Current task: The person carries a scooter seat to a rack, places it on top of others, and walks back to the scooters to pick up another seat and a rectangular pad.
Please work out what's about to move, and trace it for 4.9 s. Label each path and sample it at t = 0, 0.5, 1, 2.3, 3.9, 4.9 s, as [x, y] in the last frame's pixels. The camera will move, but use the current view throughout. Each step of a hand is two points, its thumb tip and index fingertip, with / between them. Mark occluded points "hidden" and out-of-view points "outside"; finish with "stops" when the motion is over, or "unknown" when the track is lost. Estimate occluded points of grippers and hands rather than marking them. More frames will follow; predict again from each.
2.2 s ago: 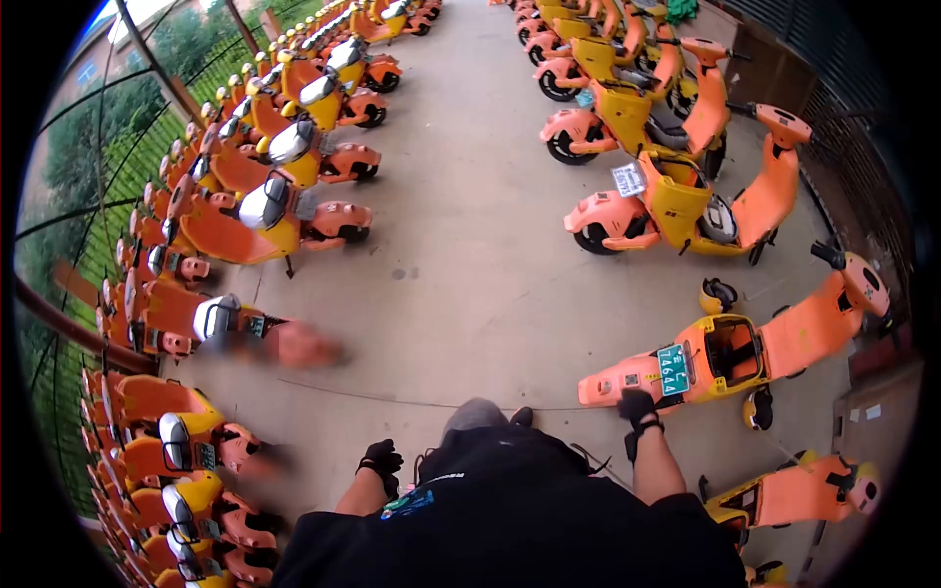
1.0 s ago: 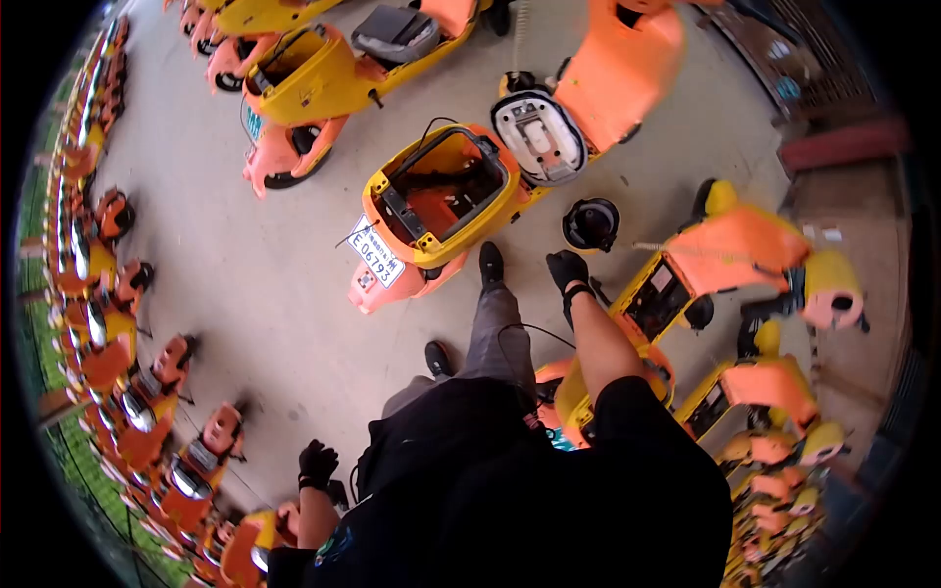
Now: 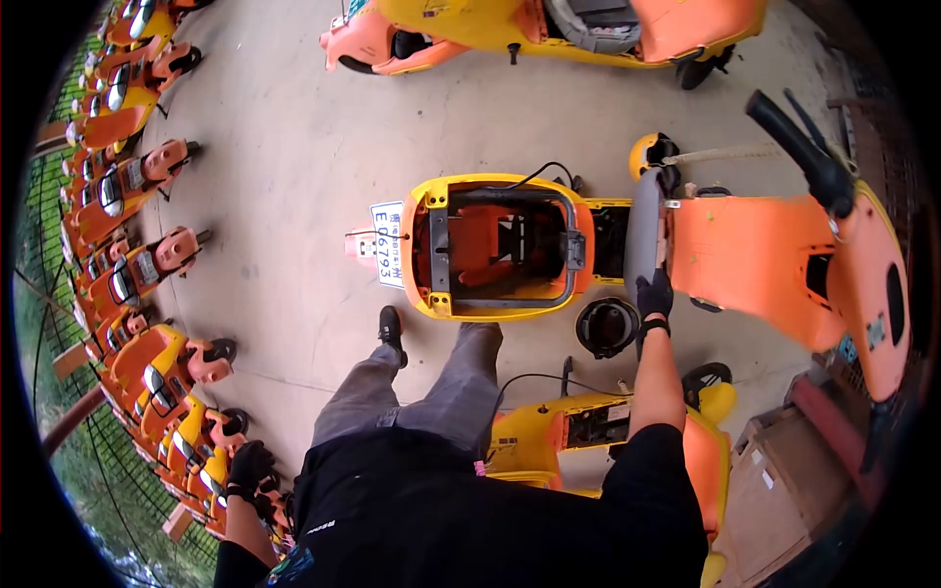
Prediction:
gray scooter seat with white underside: [645, 235] [641, 316] [245, 257] outside outside outside
left hand: [254, 440]/[259, 445] [239, 343]/[245, 346] [186, 213]/[196, 214] [221, 46]/[225, 53] outside outside
right hand: [641, 275]/[655, 264] [638, 371]/[652, 369] [159, 335]/[177, 318] outside outside [604, 29]/[610, 43]

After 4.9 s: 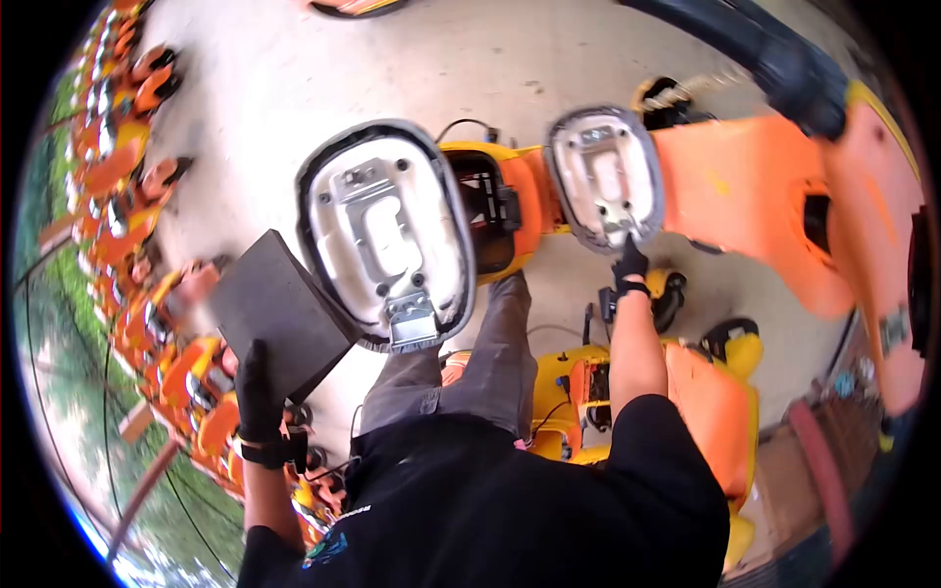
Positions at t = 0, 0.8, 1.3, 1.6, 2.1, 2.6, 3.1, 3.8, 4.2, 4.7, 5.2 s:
gray scooter seat with white underside: [604, 178] [638, 202] [612, 326] [518, 372] [260, 318] [317, 340] [343, 314] [277, 313] [348, 334] [371, 267] [381, 247]
dark gray rectangular pads: [282, 316] [257, 335] [225, 313] [220, 320] [163, 364] [212, 323] [239, 303] [116, 332] [147, 312] [271, 198] [239, 218]
left hand: [273, 366]/[261, 338] [236, 366]/[243, 349] [208, 331]/[222, 315] [203, 331]/[218, 318] [158, 381]/[169, 355] [193, 340]/[212, 323] [214, 320]/[235, 303] [112, 352]/[118, 306] [110, 293]/[134, 254] [236, 187]/[272, 184] [206, 225]/[245, 213]
right hand: [620, 230]/[624, 236] [646, 261]/[631, 256] [594, 430]/[597, 406] [549, 512]/[608, 499] [241, 401]/[181, 383] [242, 387]/[228, 360] [336, 351]/[360, 319] [387, 455]/[402, 399] [394, 438]/[409, 403] [365, 362]/[394, 352] [429, 381]/[476, 363]

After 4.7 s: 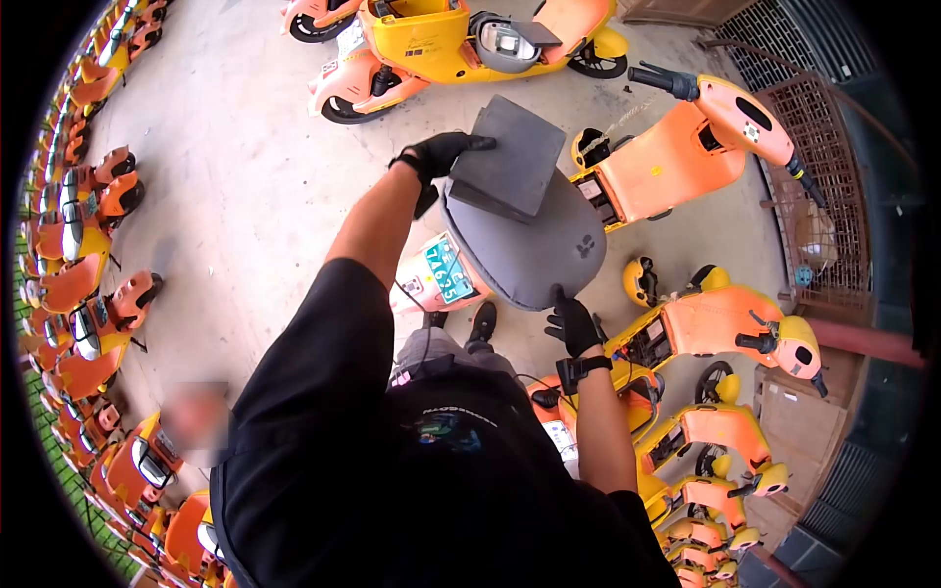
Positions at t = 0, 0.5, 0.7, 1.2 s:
dark gray rectangular pads: [507, 157] [473, 173] [524, 211] [549, 205]
left hand: [498, 140]/[498, 153] [454, 169]/[465, 177] [494, 199]/[505, 204] [516, 206]/[477, 210]
right hand: [559, 287]/[557, 295] [609, 269]/[615, 266] [623, 249]/[623, 251] [594, 186]/[584, 191]

